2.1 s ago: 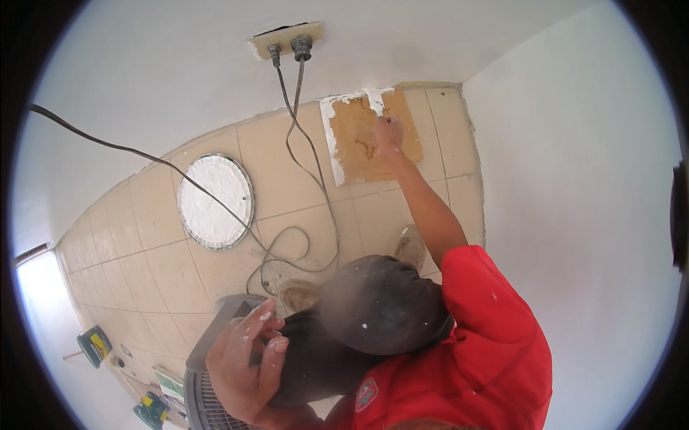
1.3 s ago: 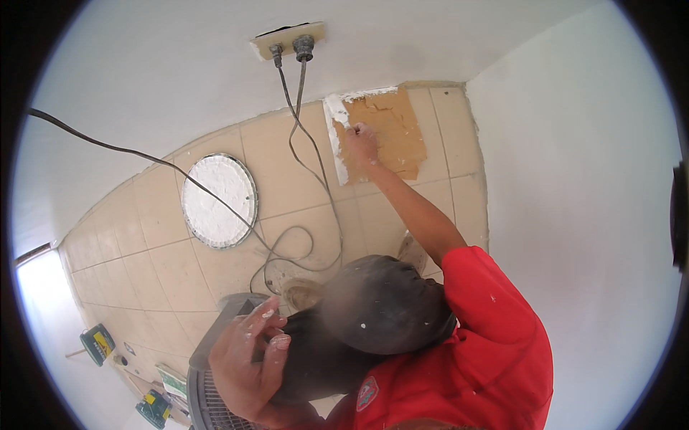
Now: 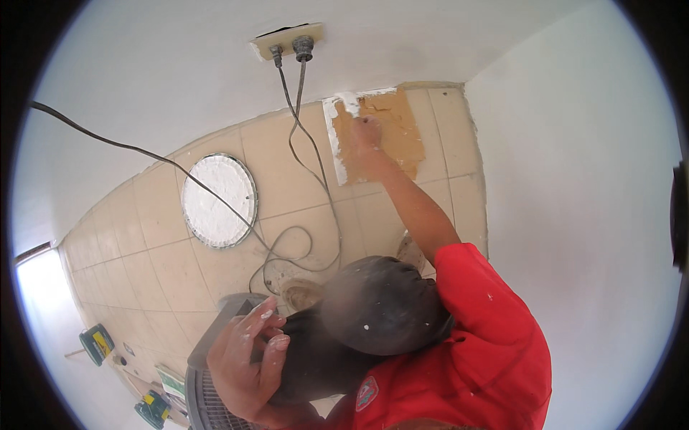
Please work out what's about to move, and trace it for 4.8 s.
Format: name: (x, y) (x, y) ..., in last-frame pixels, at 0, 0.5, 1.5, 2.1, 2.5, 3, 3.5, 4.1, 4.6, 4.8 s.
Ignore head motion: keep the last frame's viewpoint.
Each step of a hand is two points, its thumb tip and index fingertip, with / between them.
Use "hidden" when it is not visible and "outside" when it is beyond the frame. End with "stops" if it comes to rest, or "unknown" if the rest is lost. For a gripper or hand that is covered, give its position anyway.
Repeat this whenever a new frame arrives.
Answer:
white-coated paintbrush: (354, 111) (329, 121) (402, 106) (377, 107) (400, 107) (409, 107) (392, 108) (394, 103) (420, 110) (422, 128)
left hand: (279, 337)/(266, 304) (272, 336)/(263, 307) (274, 326)/(263, 298) (274, 324)/(260, 296) (274, 324)/(262, 295) (273, 327)/(262, 297) (276, 323)/(262, 293) (274, 324)/(264, 294) (274, 319)/(264, 287) (270, 326)/(262, 295)
right hand: (348, 123)/(349, 129) (338, 130)/(338, 136) (402, 116)/(400, 121) (383, 117)/(383, 122) (405, 121)/(404, 125) (409, 120)/(409, 125) (397, 123)/(396, 127) (398, 117)/(400, 123) (416, 126)/(418, 131) (409, 148)/(418, 154)

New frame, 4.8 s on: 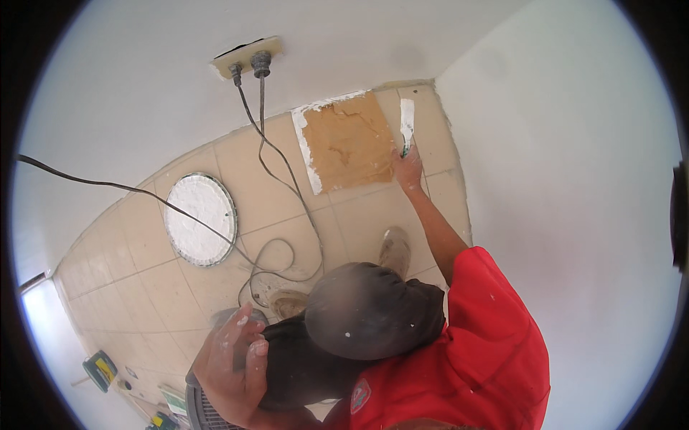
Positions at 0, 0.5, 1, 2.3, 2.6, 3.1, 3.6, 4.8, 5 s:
white-coated paintbrush: (407, 126) (411, 115) (405, 117) (397, 137) (401, 134) (402, 136) (411, 132) (406, 138) (404, 136)
brown cardboard sheet with white-painted edges: (344, 142) (347, 142) (348, 132) (360, 122) stops
left hand: (254, 338)/(243, 308) (254, 341)/(242, 313) (262, 285)/(251, 257) (335, 168)/(326, 168) (336, 169)/(329, 170) (337, 167)/(332, 172) (342, 167)/(334, 170) (327, 139)/(316, 135) (327, 136)/(317, 134)
right hand: (394, 147)/(404, 153) (398, 140)/(410, 138) (396, 140)/(401, 139) (393, 157)/(399, 157) (395, 151)/(401, 153) (397, 156)/(401, 155) (401, 150)/(405, 151) (400, 159)/(404, 157) (398, 158)/(402, 156)

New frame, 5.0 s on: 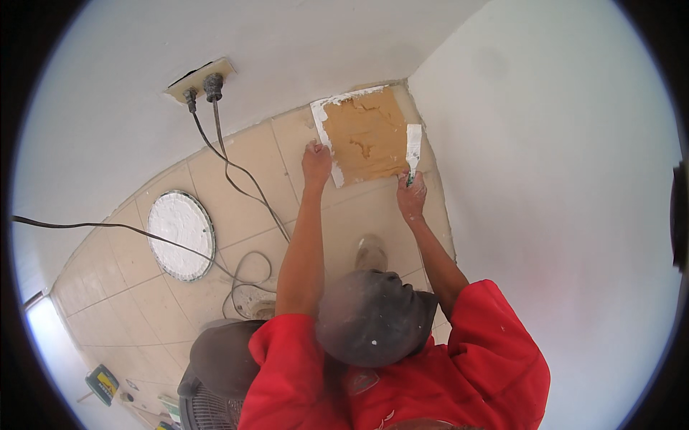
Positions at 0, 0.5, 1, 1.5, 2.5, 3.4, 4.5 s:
white-coated paintbrush: (413, 152) (418, 150) (415, 146) (411, 151) (419, 132) (172, 231) (166, 237)
brown cardboard sheet with white-painted edges: (363, 135) (367, 137) (367, 135) (367, 135) (378, 126) stops
left hand: (324, 146)/(315, 141) (321, 168)/(310, 164) (334, 172)/(319, 167) (341, 172)/(324, 166) (278, 148)/(281, 142) (137, 416)/(129, 405) (137, 410)/(130, 401)
right hand: (403, 175)/(408, 174) (406, 173)/(410, 173) (402, 169)/(408, 169) (400, 172)/(406, 172) (425, 165)/(422, 158) (167, 224)/(169, 222) (161, 218)/(162, 218)

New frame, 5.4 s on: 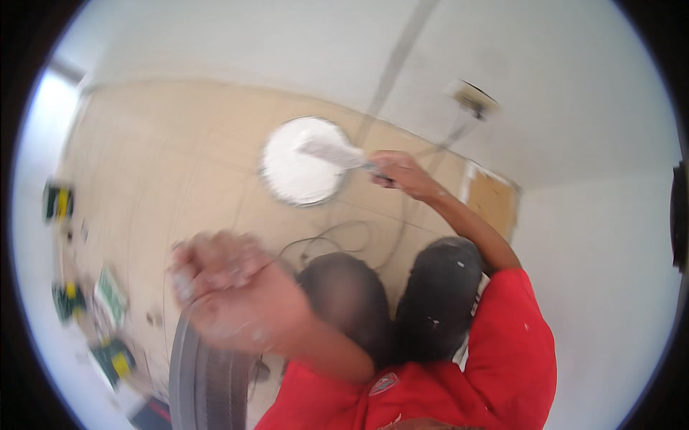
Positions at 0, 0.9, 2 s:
white-coated paintbrush: (344, 158) (492, 203) (496, 191)
left hand: (174, 274)/(186, 253) (229, 249)/(245, 202) (301, 237)/(278, 186)
right hand: (372, 164)/(368, 173) (492, 222)/(493, 224) (492, 204)/(493, 207)

